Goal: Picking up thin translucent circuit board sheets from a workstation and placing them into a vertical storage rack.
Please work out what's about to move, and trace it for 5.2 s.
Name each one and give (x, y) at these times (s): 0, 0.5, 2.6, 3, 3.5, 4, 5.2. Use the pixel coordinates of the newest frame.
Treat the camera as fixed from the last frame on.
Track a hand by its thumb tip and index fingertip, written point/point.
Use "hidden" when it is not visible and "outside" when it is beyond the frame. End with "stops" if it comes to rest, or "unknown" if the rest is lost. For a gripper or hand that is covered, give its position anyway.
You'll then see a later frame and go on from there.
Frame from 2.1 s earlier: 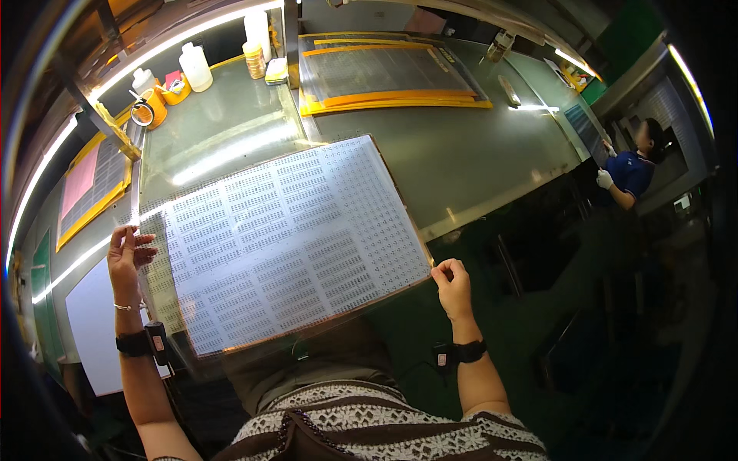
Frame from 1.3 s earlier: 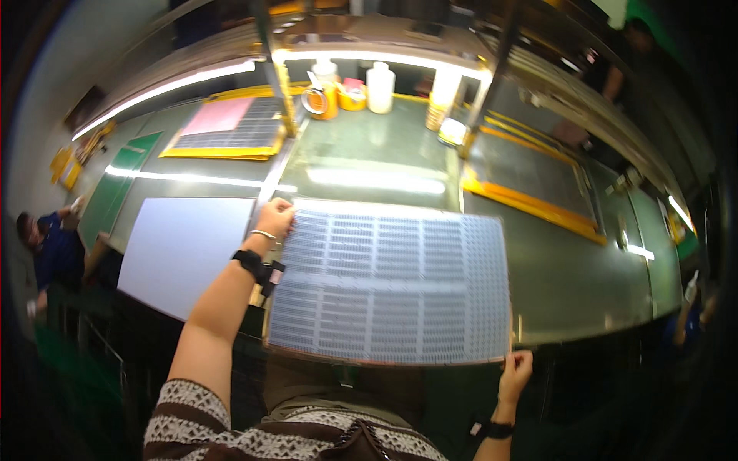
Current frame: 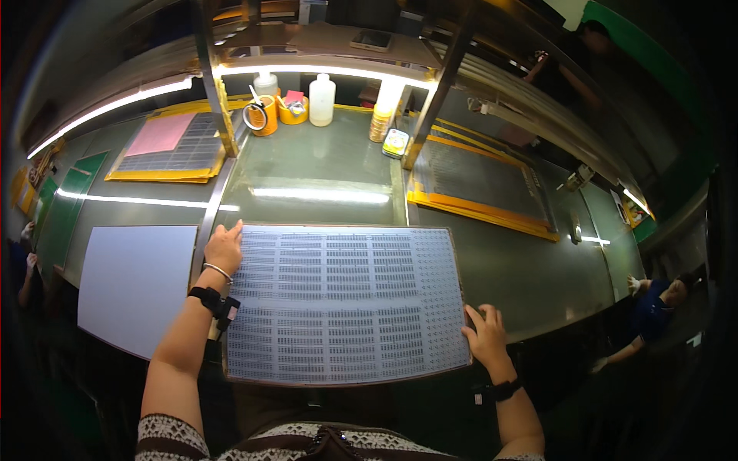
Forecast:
circuit board sheet with patterned translucent film: (346, 304) (348, 306) (352, 300) (329, 305) (321, 299) (308, 297) (321, 291)
left hand: (239, 239)/(240, 225) (239, 240)/(241, 225) (232, 336)/(217, 343) (241, 372)/(251, 379) (249, 366)/(258, 371) (252, 376)/(259, 380) (251, 374)/(259, 379)
right hand: (466, 331)/(471, 308) (453, 250)/(449, 230) (485, 357)/(481, 364) (492, 348)/(495, 344) (292, 286)/(271, 270) (277, 236)/(256, 220) (256, 354)/(236, 319)

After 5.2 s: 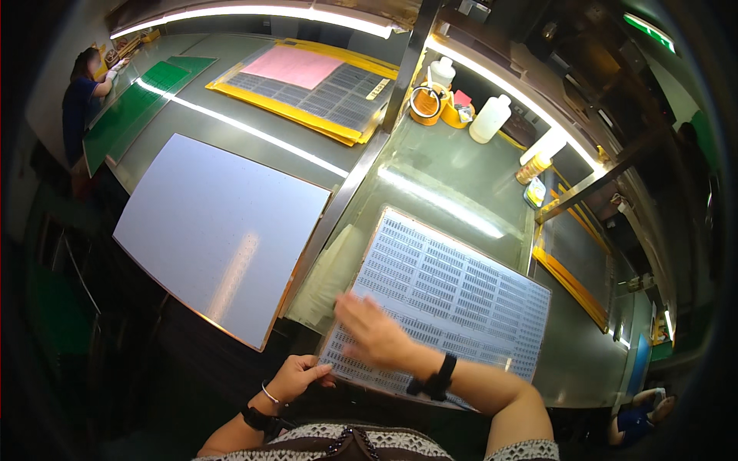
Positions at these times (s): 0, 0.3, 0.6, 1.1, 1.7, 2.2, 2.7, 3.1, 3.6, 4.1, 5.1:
circuit board sheet with patterned translucent film: (444, 311) (436, 326) (432, 331) (549, 217) outside hidden hidden hidden hidden hidden hidden
plain pale blue circuit board sheet: (221, 234) (221, 234) (221, 234) (221, 234) (221, 234) (210, 227) (98, 371) (180, 343) (218, 329) stops
left hand: (329, 367)/(333, 372) (312, 364)/(313, 369) (303, 352)/(307, 354) (210, 260)/(267, 223) (164, 303)/(163, 292) (180, 275)/(184, 265) (92, 398)/(96, 386) (172, 351)/(180, 355) (215, 335)/(214, 332) (217, 332)/(215, 329) (218, 329)/(214, 325)
right hand: (347, 350)/(341, 309) (489, 378)/(505, 363) (516, 398)/(509, 392) (565, 387)/(567, 369) outside (367, 244)/(361, 232) (403, 281)/(402, 239) (396, 300)/(394, 248) (400, 305)/(392, 254) unknown

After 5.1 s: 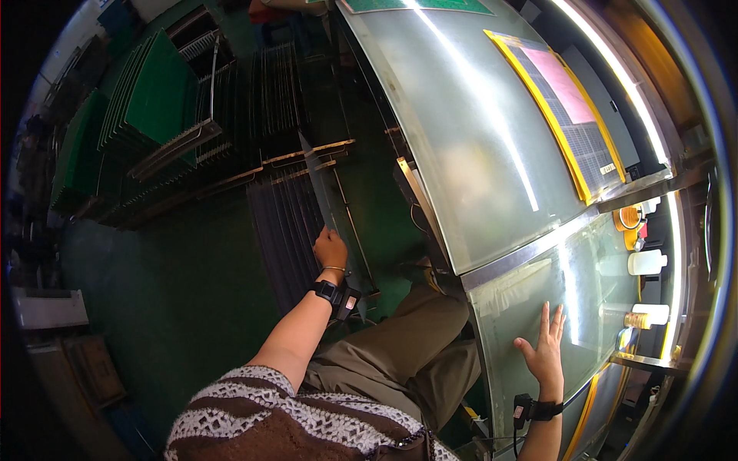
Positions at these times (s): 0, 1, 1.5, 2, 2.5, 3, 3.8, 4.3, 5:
plain pale blue circuit board sheet: hidden hidden hidden (324, 226) (260, 214) (313, 218) hidden (693, 323) (663, 361)
left hand: (332, 230)/(329, 223) (336, 236)/(328, 238) (333, 229)/(328, 233) (330, 224)/(328, 227) (189, 162)/(196, 192) (184, 251)/(196, 266) (386, 160)/(433, 175) unknown

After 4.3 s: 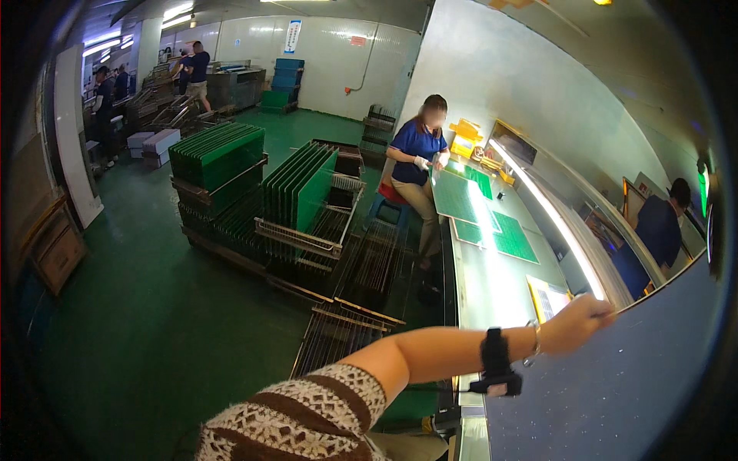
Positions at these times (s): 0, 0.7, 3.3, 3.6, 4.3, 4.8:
plain pale blue circuit board sheet: (611, 386) (595, 424) outside stops
left hand: (605, 322)/(602, 322) (645, 356)/(642, 358) (318, 380)/(310, 380) (303, 411)/(302, 410) (326, 415)/(334, 395) (322, 412)/(334, 396)
right hand: outside outside (442, 409)/(437, 394) (460, 392)/(472, 386) stops

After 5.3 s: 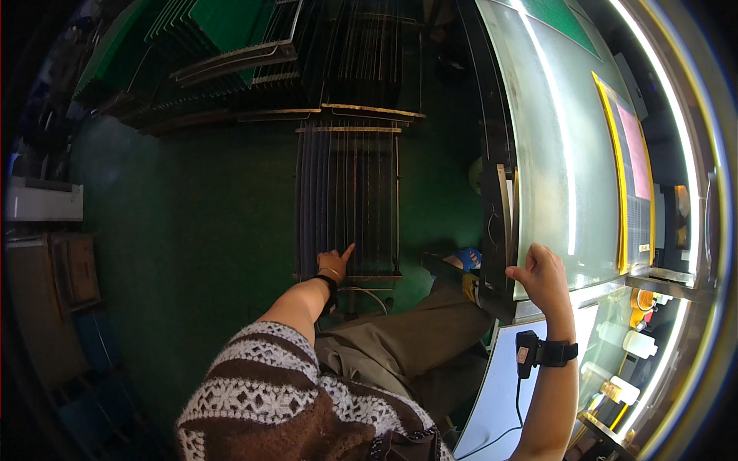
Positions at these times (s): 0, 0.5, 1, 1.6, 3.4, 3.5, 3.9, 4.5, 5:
left hand: (341, 266)/(353, 243) (342, 265)/(352, 242) (341, 267)/(350, 243) (396, 359)/(406, 316) (387, 337)/(412, 296) (387, 336)/(412, 297) (392, 324)/(413, 300) (386, 314)/(405, 290) (392, 335)/(409, 289)
right hand: (514, 272)/(538, 269) (514, 272)/(538, 269) (515, 273)/(537, 269) (512, 270)/(528, 268) (430, 399)/(430, 391) (431, 399)/(432, 391) (443, 414)/(447, 400) (461, 433)/(456, 424) (459, 419)/(453, 412)

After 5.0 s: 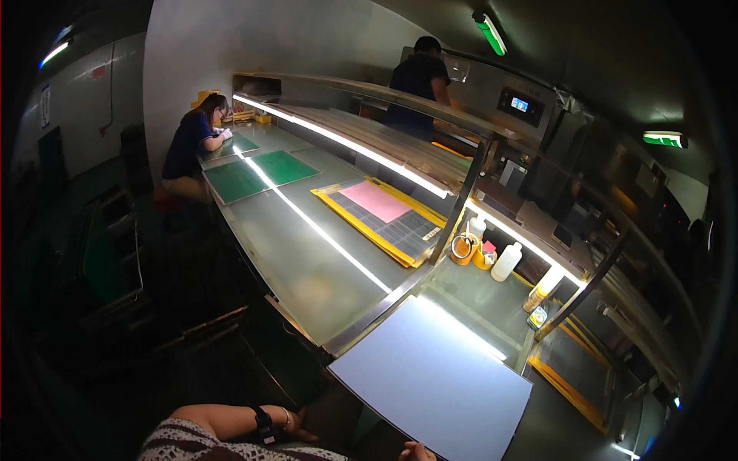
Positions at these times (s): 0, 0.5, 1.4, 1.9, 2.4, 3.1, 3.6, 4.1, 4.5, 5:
left hand: (313, 439)/(303, 407) (316, 440)/(306, 407) (316, 440)/(315, 412) (321, 440)/(309, 411) (318, 438)/(311, 410) (318, 440)/(311, 413) (298, 314)/(289, 305) (317, 299)/(303, 280) (316, 298)/(301, 280) (315, 303)/(302, 286)
right hand: (417, 445)/(406, 446) (417, 447)/(407, 448) (417, 446)/(408, 447) (418, 446)/(409, 448) (424, 448)/(413, 448) (408, 451)/(399, 452) (458, 434)/(451, 431) (422, 346)/(417, 341) (414, 277)/(415, 275) (364, 313)/(373, 301)

